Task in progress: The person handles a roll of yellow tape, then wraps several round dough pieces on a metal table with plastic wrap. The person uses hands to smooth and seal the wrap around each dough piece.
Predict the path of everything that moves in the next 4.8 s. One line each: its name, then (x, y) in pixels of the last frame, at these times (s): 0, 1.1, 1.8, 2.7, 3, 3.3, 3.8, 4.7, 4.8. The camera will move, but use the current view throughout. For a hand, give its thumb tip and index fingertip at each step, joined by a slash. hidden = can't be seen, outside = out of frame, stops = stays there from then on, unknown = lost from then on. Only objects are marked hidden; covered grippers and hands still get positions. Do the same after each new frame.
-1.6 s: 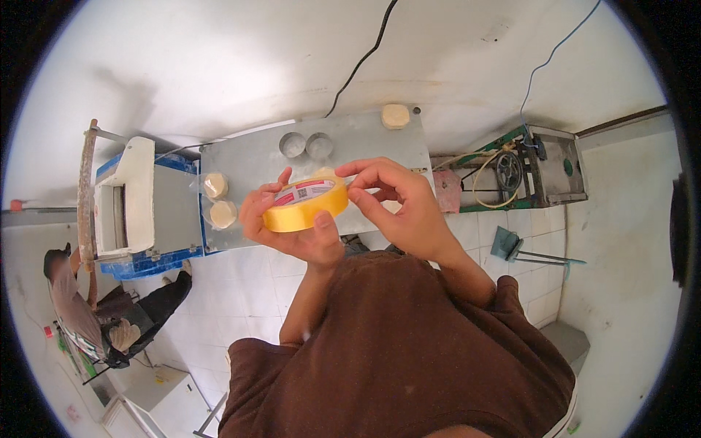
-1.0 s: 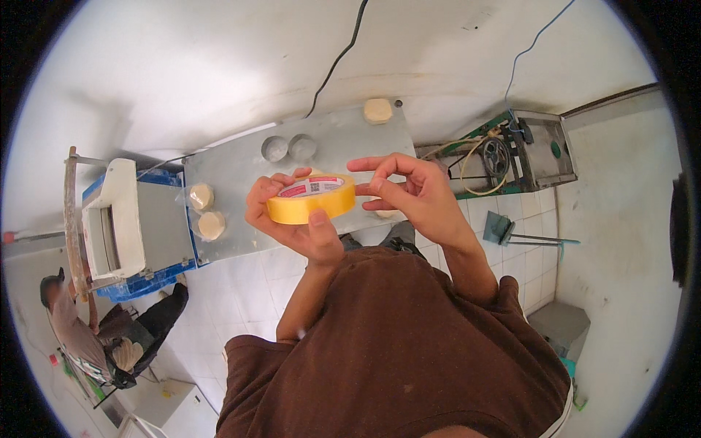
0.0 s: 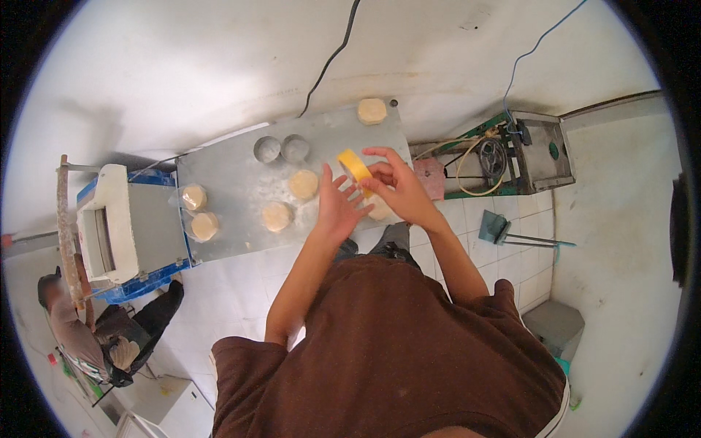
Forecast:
yellow tape roll: (355, 168) (365, 151) (370, 149) stops
left hand: (331, 168)/(353, 176) (389, 228)/(391, 203) (387, 226)/(389, 208) (387, 228)/(391, 209) (383, 232)/(391, 211) (383, 231)/(386, 202) (379, 225)/(380, 205) (379, 212)/(374, 208) (379, 211)/(374, 208)
right hand: (366, 183)/(364, 155) (367, 155)/(374, 141) (371, 158)/(374, 140) (390, 165)/(392, 149) (404, 222)/(400, 197) (394, 225)/(390, 208) (389, 223)/(385, 217) (385, 208)/(385, 193) (389, 208)/(389, 192)

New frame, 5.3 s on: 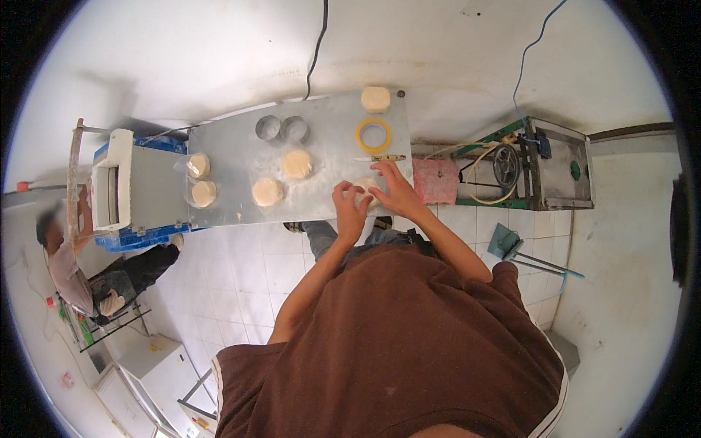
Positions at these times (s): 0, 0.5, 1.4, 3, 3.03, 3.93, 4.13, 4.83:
yellow tape roll: (373, 136) (373, 136) (373, 136) (382, 169) (383, 169) (383, 175) (384, 176) (393, 206)
left hand: (370, 198)/(361, 192) (371, 196)/(352, 175) (369, 196)/(369, 188) (379, 200)/(374, 197) (380, 200)/(374, 197) (385, 198)/(380, 192) (384, 198)/(379, 192) (378, 198)/(374, 194)
right hand: (373, 191)/(375, 169) (369, 183)/(364, 176) (379, 205)/(373, 191) (373, 158)/(377, 152) (373, 161)/(378, 156) (372, 164)/(386, 167) (371, 164)/(384, 169) (381, 198)/(392, 192)

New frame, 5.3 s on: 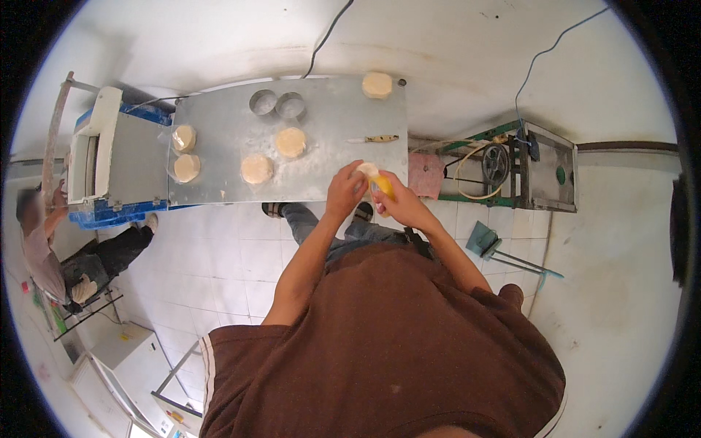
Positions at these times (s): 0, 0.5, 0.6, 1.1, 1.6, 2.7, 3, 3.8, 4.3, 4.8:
yellow tape roll: (381, 189) (379, 199) (379, 199) (377, 200) (374, 203) (373, 218) (366, 217) (361, 217) (361, 211) (344, 208)
left hand: (366, 183)/(363, 176) (365, 183)/(364, 177) (364, 184)/(364, 177) (363, 195)/(363, 177) (360, 203)/(368, 172) (352, 200)/(373, 178) unknown
right hand: (375, 195)/(380, 175) (373, 207)/(375, 188) (373, 206)/(374, 188) (370, 207)/(372, 189) (367, 207)/(370, 187) (369, 206)/(372, 200) (365, 197)/(365, 195) (364, 196)/(357, 198) (380, 203)/(378, 192) (362, 188)/(348, 174)

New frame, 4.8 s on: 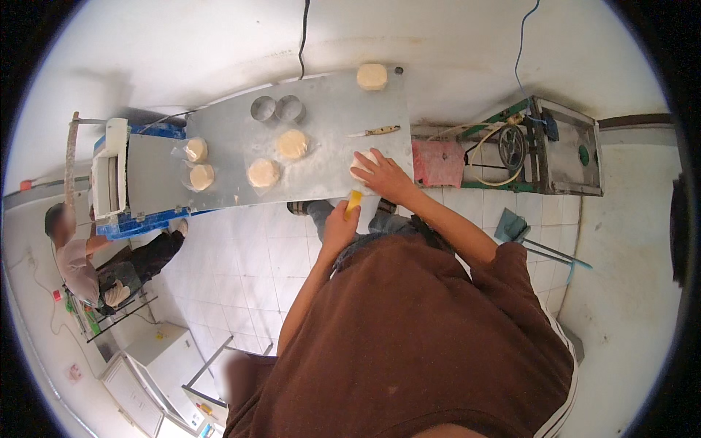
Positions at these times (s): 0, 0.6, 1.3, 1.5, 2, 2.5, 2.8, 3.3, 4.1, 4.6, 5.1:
yellow tape roll: (353, 204) (344, 203) (337, 203) (337, 203) (335, 201) (337, 203) (337, 203) (339, 203) (340, 204) (341, 205) (318, 210)
small knife with pale handle: (375, 131) (375, 131) (375, 131) (375, 131) (375, 131) (372, 126) (357, 170) (366, 184) (367, 190) (367, 191) (361, 162)
left hand: (358, 207)/(352, 208) (351, 201)/(344, 205) (346, 199)/(337, 204) (343, 198)/(336, 206) (342, 193)/(336, 203) (345, 195)/(338, 204) (345, 196)/(339, 205) (346, 196)/(339, 204) (349, 196)/(341, 206) (350, 198)/(341, 208) (326, 203)/(320, 216)
right hand: (370, 182)/(354, 170) (372, 181)/(349, 166) (370, 179)/(350, 164) (369, 180)/(350, 164) (376, 158)/(366, 137) (382, 142)/(384, 137) (373, 184)/(368, 170) (378, 201)/(364, 178) (380, 206)/(364, 184) (381, 207)/(366, 186) (367, 185)/(371, 168)

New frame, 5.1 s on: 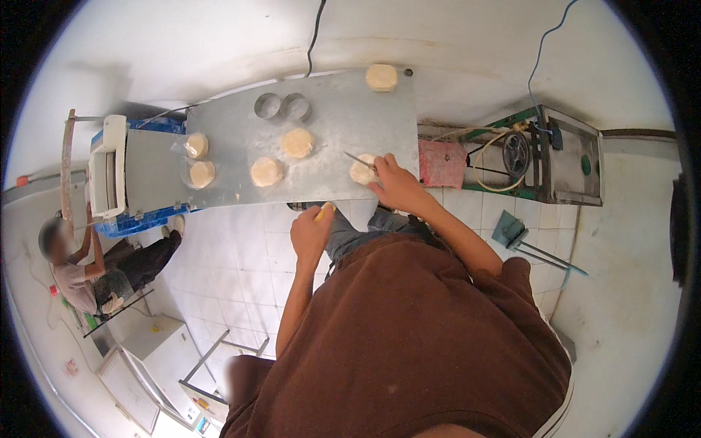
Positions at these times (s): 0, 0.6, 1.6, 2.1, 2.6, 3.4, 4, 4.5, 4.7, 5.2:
yellow tape roll: (322, 212) (325, 210) (310, 184) stops
round dough piece in plastic wrap: (365, 169) (365, 168) (368, 166) (365, 165) (366, 164) (364, 188) (355, 185) (363, 165) stops
small knife with pale handle: (368, 165) (357, 165) (393, 139) stops
left hand: (332, 206)/(325, 218) (331, 204)/(326, 213) (330, 196)/(317, 185) (339, 196)/(325, 178) (360, 194)/(349, 181) (353, 201)/(352, 178) (352, 184)/(348, 176) (364, 183)/(366, 185) (358, 184)/(358, 187) (348, 186)/(363, 158)
right hand: (373, 188)/(377, 172) (365, 183)/(365, 160) (382, 167)/(379, 143) (366, 183)/(363, 150) (363, 184)/(358, 152) (375, 162)/(354, 190) (363, 185)/(363, 182) (364, 167)/(369, 147) (369, 164)/(370, 140) (376, 192)/(363, 164)

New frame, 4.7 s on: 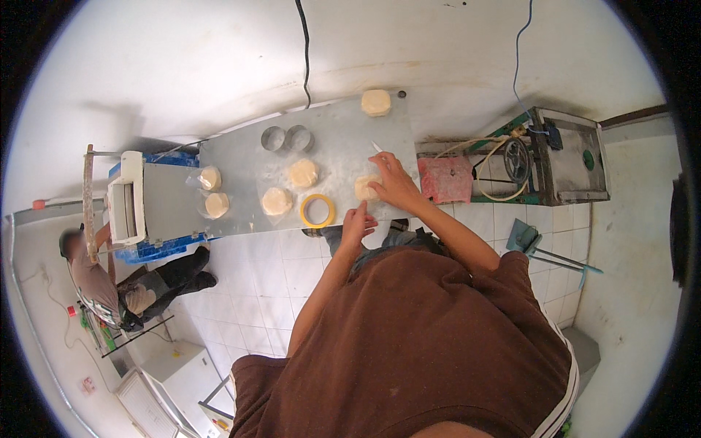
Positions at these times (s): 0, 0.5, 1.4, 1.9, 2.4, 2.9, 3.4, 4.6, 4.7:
left hand: (363, 207)/(364, 210) (354, 210)/(366, 182) (364, 207)/(368, 185) (364, 197)/(366, 181) stops
right hand: (372, 187)/(370, 164) (381, 213)/(366, 188) (374, 204)/(369, 198) (374, 193)/(379, 181) (368, 190)/(379, 166) (369, 178)/(372, 163) (367, 176)/(369, 171) (382, 200)/(373, 189) (382, 201)/(373, 190)

